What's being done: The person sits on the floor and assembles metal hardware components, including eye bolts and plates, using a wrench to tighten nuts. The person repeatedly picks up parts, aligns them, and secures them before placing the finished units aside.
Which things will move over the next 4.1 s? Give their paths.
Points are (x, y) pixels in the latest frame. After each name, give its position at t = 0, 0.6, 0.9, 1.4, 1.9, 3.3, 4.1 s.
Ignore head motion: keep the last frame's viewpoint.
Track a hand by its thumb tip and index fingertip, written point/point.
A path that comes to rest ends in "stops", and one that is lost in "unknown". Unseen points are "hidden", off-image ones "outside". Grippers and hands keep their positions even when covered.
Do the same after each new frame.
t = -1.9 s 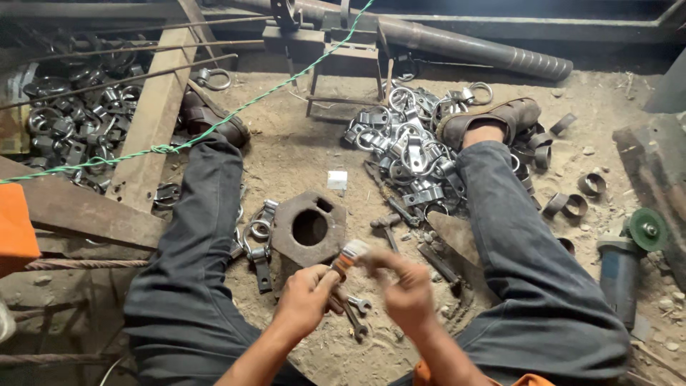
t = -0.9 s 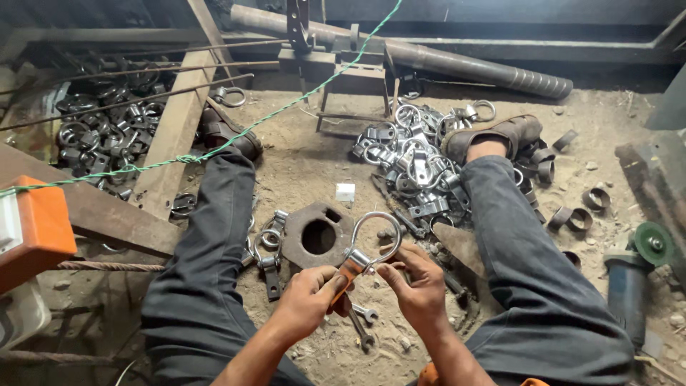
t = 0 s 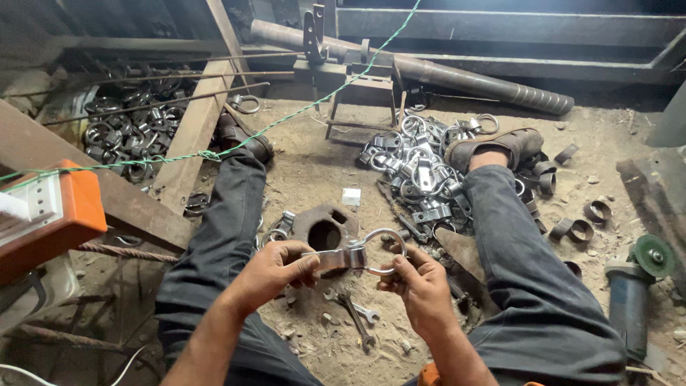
steel ring shackle with hinged plate: (362, 255) (366, 266) (355, 270) (345, 303) (325, 361) (344, 358) (385, 317)
left hand: (317, 260)/(320, 268) (330, 261)/(350, 275) (344, 278)/(348, 279) (333, 329)/(338, 306) (322, 360)/(322, 324) (303, 323)/(335, 290) (320, 267)/(343, 264)
right hand: (399, 259)/(389, 249) (397, 261)/(386, 248) (379, 273)/(374, 253) (378, 289)/(386, 281) outside/(352, 349) outside/(362, 363) (401, 341)/(399, 318)

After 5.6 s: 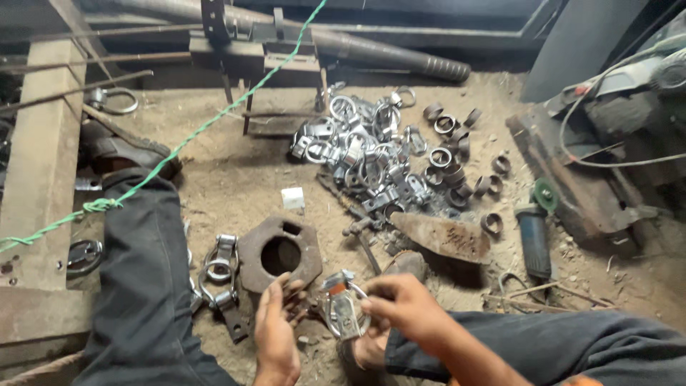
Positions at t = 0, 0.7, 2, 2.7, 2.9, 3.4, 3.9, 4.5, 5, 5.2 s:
steel ring shackle with bolted plate: (222, 298) (222, 298) (163, 260) (181, 297) (244, 276) (383, 292) (357, 300) (287, 299) (261, 302) (262, 304)
left hand: (273, 287)/(288, 276) (270, 283)/(280, 274) (181, 262)/(180, 256) (174, 302)/(176, 289) (225, 279)/(235, 273) (371, 331)/(375, 312) (353, 301)/(361, 309) (272, 282)/(288, 283) (245, 290)/(265, 292) (244, 292)/(265, 294)
right hand: (364, 306)/(359, 305) outside/(296, 357) (488, 326)/(477, 308) (422, 344)/(405, 328) (395, 334)/(383, 311) (399, 292)/(390, 286) (396, 287)/(386, 279) (394, 318)/(420, 302) (367, 296)/(366, 290) (334, 343)/(341, 331)

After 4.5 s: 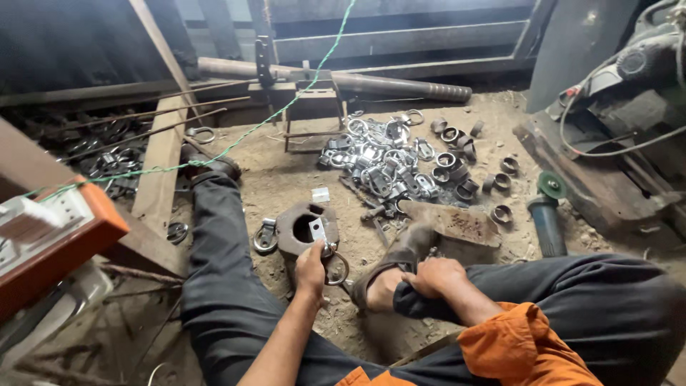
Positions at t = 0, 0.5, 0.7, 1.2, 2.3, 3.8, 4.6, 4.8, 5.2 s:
steel ring shackle with bolted plate: (327, 252) (311, 257) (311, 260) (315, 248) (297, 246) (333, 249) (343, 256) stops
small silver wrench: (348, 287) (348, 287) (354, 295) hidden (363, 246) (358, 268) (359, 261) stops
left hand: (319, 241)/(329, 248) (302, 249)/(315, 255) (301, 251)/(315, 257) (305, 239)/(317, 248) (284, 238)/(298, 240) (321, 240)/(335, 249) (328, 242)/(345, 258) stops
right hand: (401, 277)/(426, 274) (375, 243)/(376, 243) (359, 296)/(366, 292) (361, 290)/(359, 288) (376, 246)/(370, 242) (361, 265)/(356, 258) (360, 256)/(357, 247) stops

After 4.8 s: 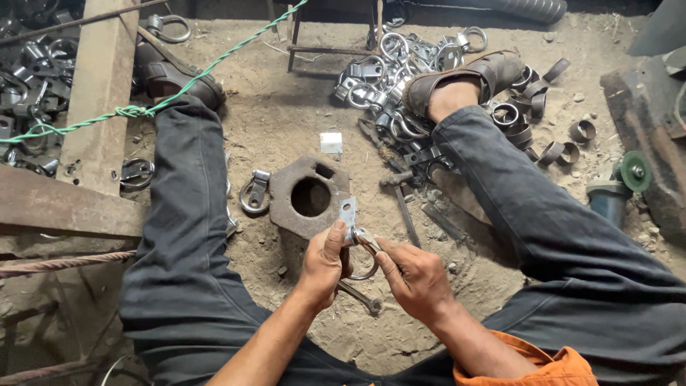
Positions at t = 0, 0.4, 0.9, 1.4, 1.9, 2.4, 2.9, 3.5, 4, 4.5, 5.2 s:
steel ring shackle with bolted plate: (354, 239) (355, 242) (357, 251) (346, 254) (340, 261) (343, 262) (343, 275) (336, 255) (339, 257) (337, 269) (332, 246)
small silver wrench: (375, 247) (374, 245) (372, 247) (360, 256) (357, 268) (356, 262) (370, 257) (351, 258) (353, 255) (352, 253) (350, 251)
left hand: (337, 224)/(357, 243) (333, 224)/(355, 241) (360, 238)/(343, 233) (324, 226)/(344, 241) (320, 222)/(336, 246) (320, 224)/(334, 248) (348, 234)/(358, 257) (319, 220)/(323, 238) (323, 218)/(334, 241) (327, 221)/(344, 248) (320, 220)/(329, 232)
right hand: (380, 255)/(377, 237) (379, 252)/(378, 237) (373, 254)/(373, 265) (362, 264)/(365, 252) (358, 264)/(363, 280) (359, 262)/(366, 279) (368, 253)/(386, 259) (359, 260)/(365, 287) (358, 259)/(368, 276) (374, 245)/(388, 261) (357, 256)/(363, 284)

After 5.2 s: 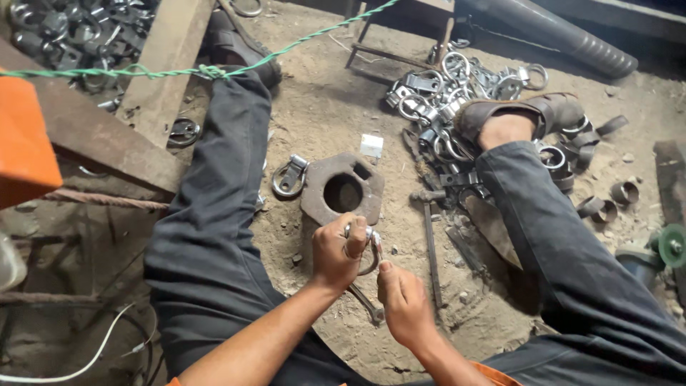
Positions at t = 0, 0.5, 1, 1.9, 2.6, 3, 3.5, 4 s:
steel ring shackle with bolted plate: (366, 249) (357, 276) (357, 269) (358, 253) (358, 261) (355, 272) (357, 258) (363, 254)
left hand: (362, 221)/(364, 235) (362, 240)/(372, 266) unknown
right hand: (386, 264)/(385, 293) (395, 274)/(407, 280) (394, 265)/(397, 264) (383, 268)/(383, 296) (378, 269)/(376, 281) (379, 272)/(392, 284) (388, 265)/(392, 291) (378, 269)/(376, 300)

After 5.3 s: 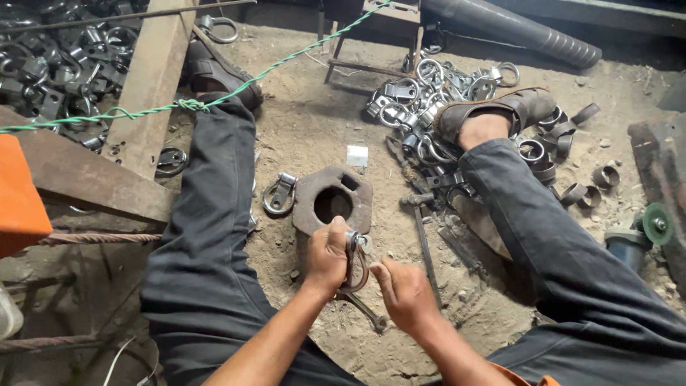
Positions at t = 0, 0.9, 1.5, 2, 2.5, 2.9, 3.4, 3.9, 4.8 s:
steel ring shackle with bolted plate: (356, 261) (353, 256) (354, 261) (343, 284) (355, 264) (356, 258) (354, 268) (364, 271) (364, 268)
small silver wrench: (372, 258) (370, 263) (368, 261) (387, 257) (375, 282) (375, 291) (394, 251) (403, 254) (404, 252)
left hand: (340, 220)/(348, 242) (341, 216)/(343, 236) (339, 218)/(350, 236) (342, 235)/(355, 262) (342, 223)/(349, 238) (347, 227)/(349, 236) (341, 225)/(353, 246) (363, 232)/(364, 252) (360, 229)/(365, 245)
right hand: (375, 265)/(385, 279) (374, 265)/(374, 294) (372, 268)/(377, 289) (377, 262)/(395, 260) (378, 269)/(378, 298) (376, 267)/(373, 299) (382, 257)/(388, 257) (376, 259)/(378, 256) (382, 252)/(381, 248)

